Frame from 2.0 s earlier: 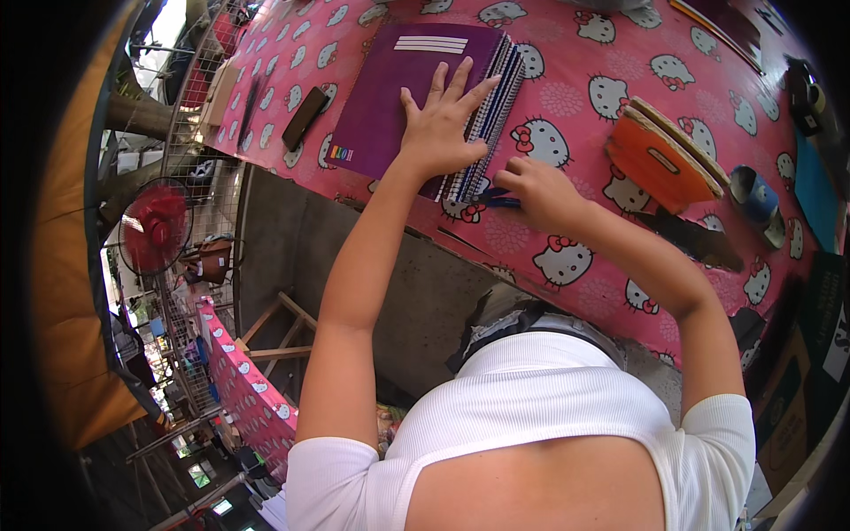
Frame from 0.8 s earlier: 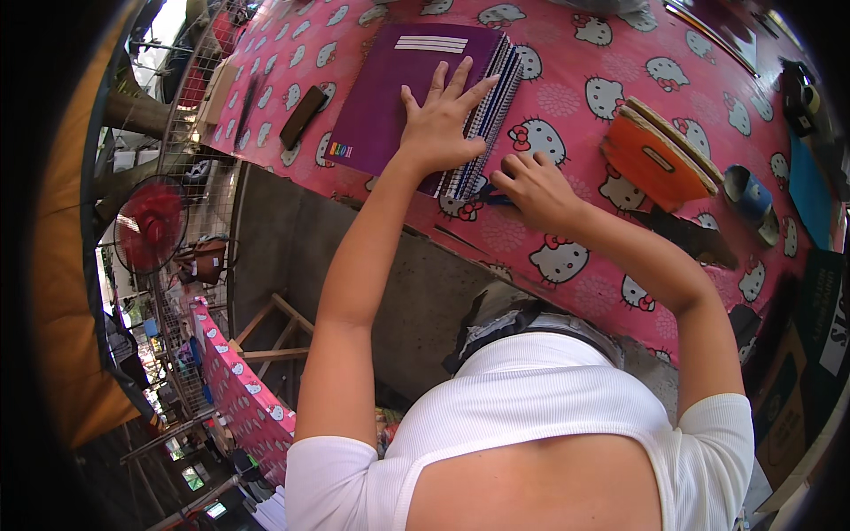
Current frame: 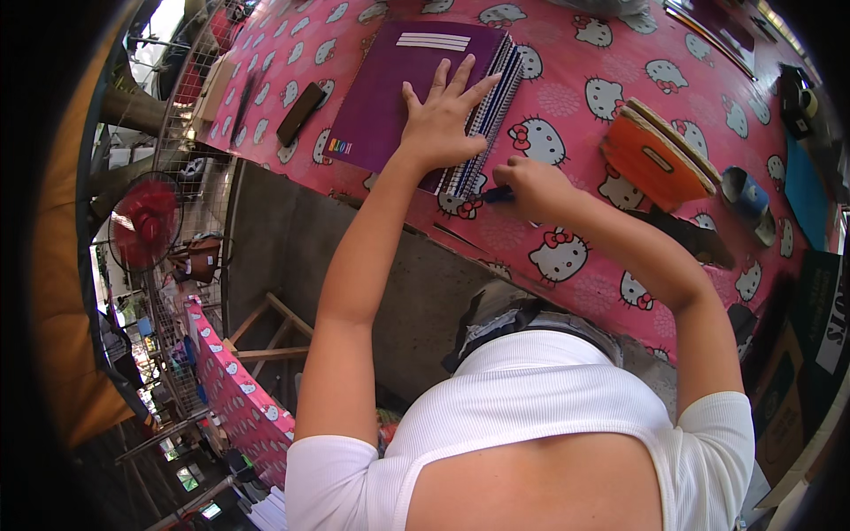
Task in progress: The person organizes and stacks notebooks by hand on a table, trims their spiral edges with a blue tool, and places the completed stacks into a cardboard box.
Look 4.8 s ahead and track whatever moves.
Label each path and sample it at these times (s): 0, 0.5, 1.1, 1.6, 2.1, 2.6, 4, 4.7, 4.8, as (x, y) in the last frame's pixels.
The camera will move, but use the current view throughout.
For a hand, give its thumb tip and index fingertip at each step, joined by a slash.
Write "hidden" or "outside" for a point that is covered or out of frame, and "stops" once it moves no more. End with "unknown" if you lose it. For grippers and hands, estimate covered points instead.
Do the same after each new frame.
stack of spiral notebooks with purple top cover: (418, 104) (418, 104) (418, 104) (436, 99) (490, 115) (460, 55) (434, 70) (420, 75) (420, 75)
blue-handled cutting pliers: (497, 194) (498, 193) (508, 197) (584, 201) (584, 201) (584, 201) (528, 74) (492, 151) (490, 149)
right hand: (499, 208)/(498, 179) (507, 203)/(504, 172) (521, 209)/(527, 182) (478, 269)/(481, 233) (557, 177)/(536, 160) (545, 21)/(508, 45) (512, 74)/(521, 69) (492, 167)/(503, 135) (490, 162)/(498, 130)

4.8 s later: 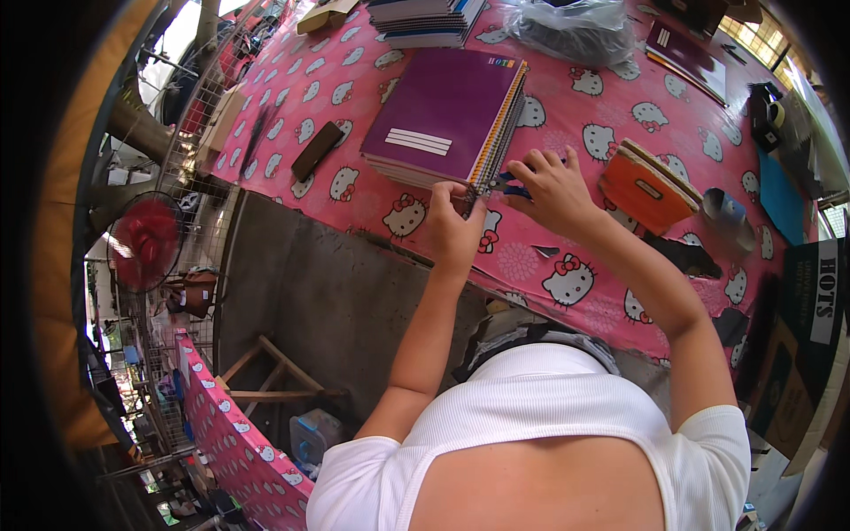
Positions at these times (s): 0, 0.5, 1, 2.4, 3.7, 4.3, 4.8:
right hand: (506, 199)/(513, 171) (503, 194)/(504, 163) (505, 200)/(534, 181) (504, 199)/(525, 169) (508, 198)/(527, 169) (504, 205)/(532, 187) (501, 199)/(524, 176)

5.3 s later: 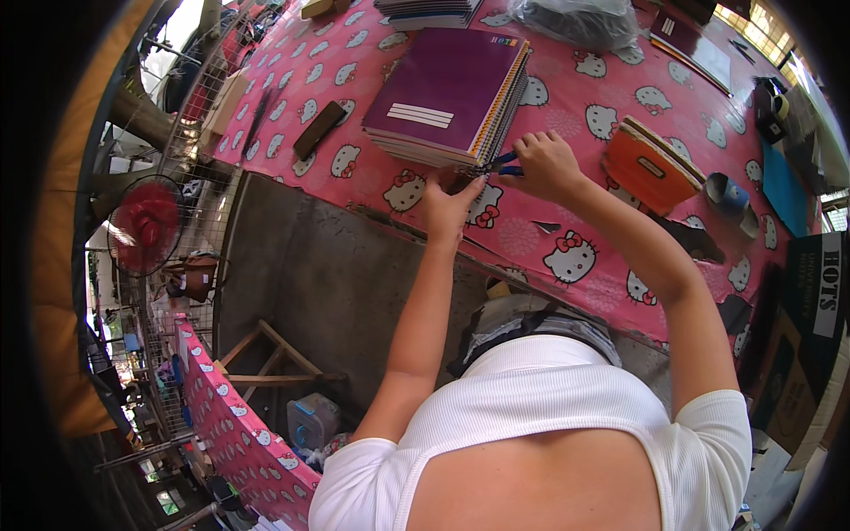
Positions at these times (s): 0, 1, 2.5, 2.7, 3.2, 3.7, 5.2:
left hand: (477, 175)/(459, 166) (479, 180)/(467, 177) (483, 183)/(479, 178) (481, 184)/(477, 179) (468, 183)/(464, 180) (483, 183)/(477, 181) (486, 194)/(469, 181)
right hand: (499, 172)/(528, 155) (498, 184)/(534, 178) (500, 181)/(526, 164) (497, 182)/(523, 161) (508, 185)/(528, 159) (500, 184)/(524, 163) (509, 191)/(536, 179)

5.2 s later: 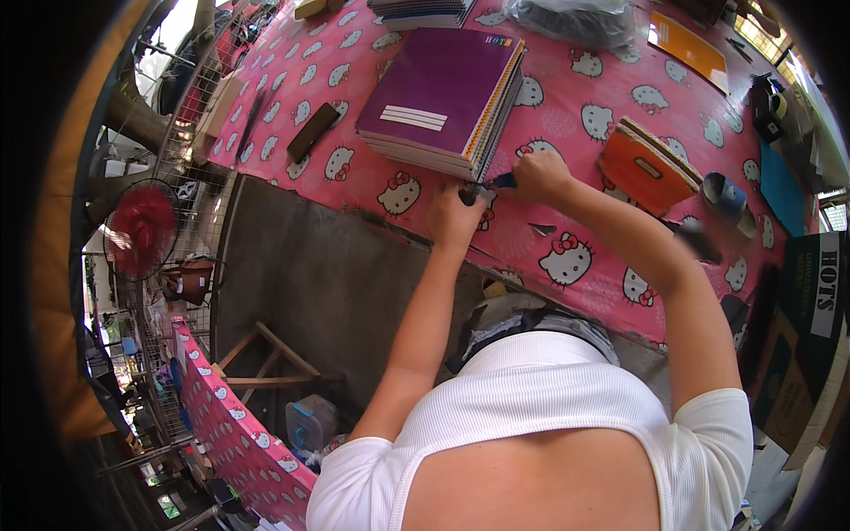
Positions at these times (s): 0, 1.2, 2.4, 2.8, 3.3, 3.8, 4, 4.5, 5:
blue-handled cutting pliers: (499, 182) (582, 181) (493, 171) (493, 172) (507, 171) (513, 170) (504, 172) stops
left hand: (479, 196)/(462, 183) outside (494, 138)/(513, 93) (493, 137)/(513, 94) (487, 143)/(515, 97) (491, 142)/(508, 90) (489, 142)/(507, 91) (482, 148)/(508, 91) (482, 147)/(508, 92)
right hand: (503, 193)/(530, 180) (606, 167)/(561, 177) (502, 177)/(503, 173) (505, 181)/(507, 175) (504, 182)/(507, 162) (515, 182)/(513, 154) (506, 181)/(504, 159) (508, 190)/(508, 159) (502, 186)/(508, 170)

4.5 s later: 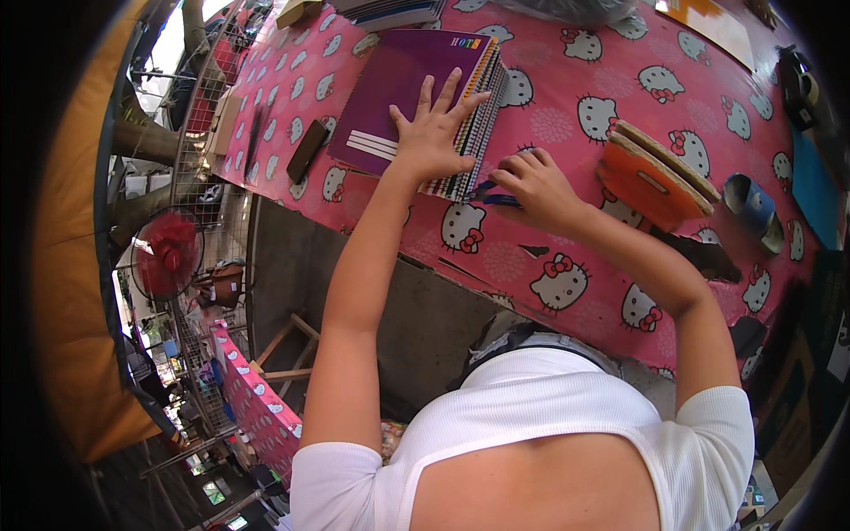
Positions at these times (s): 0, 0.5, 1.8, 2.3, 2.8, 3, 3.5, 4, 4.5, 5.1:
left hand: (467, 161)/(487, 94) (466, 160)/(488, 96) (464, 158)/(487, 108) (470, 161)/(487, 107) (471, 149)/(487, 109) (471, 158)/(486, 107) (470, 160)/(487, 107) (475, 177)/(480, 164) (475, 173)/(482, 161) (370, 106)/(343, 98)
right hand: (497, 207)/(494, 173) (490, 203)/(498, 182) (484, 198)/(501, 185) (491, 206)/(494, 177) (497, 205)/(496, 177) (489, 199)/(498, 179) (505, 206)/(502, 175) (488, 204)/(496, 183) (504, 203)/(504, 176) (506, 208)/(511, 183)

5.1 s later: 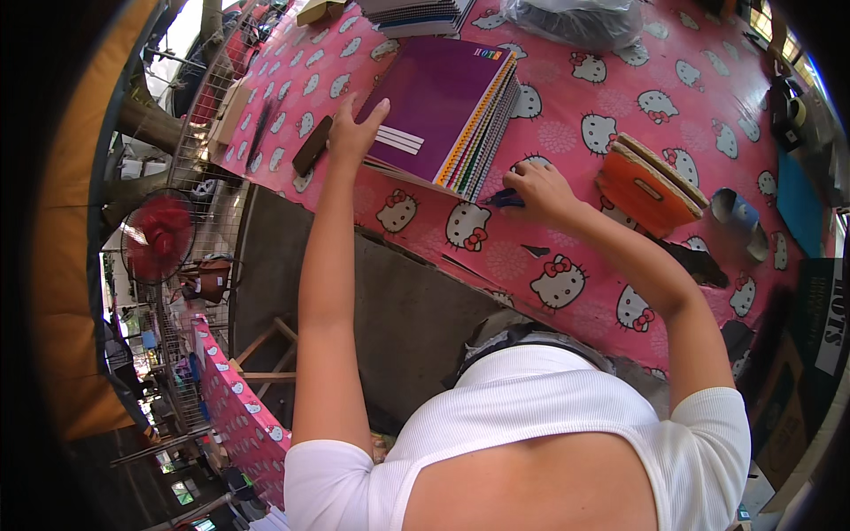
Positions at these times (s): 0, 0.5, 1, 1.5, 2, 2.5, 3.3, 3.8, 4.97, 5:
stack of spiral notebooks with purple top cover: (433, 115) (437, 117) (433, 118) (426, 115) (410, 141) (416, 146) (405, 126) (404, 91) (360, 60) (378, 71)
left hand: (386, 107)/(358, 98) (401, 121)/(351, 117) (384, 124)/(345, 125) (348, 126)/(356, 122) (342, 148)/(347, 142) (363, 167)/(358, 162) (397, 164)/(359, 128) (370, 119)/(349, 80) (316, 157)/(284, 122) (333, 166)/(296, 130)
right hand: (506, 214)/(511, 191) (496, 199)/(511, 197) (492, 189)/(467, 151) (468, 174)/(417, 149) (441, 219)/(401, 203) (484, 209)/(451, 191) (446, 151)/(471, 65) (451, 104)/(478, 46) (442, 120)/(454, 69) (451, 137)/(462, 88)

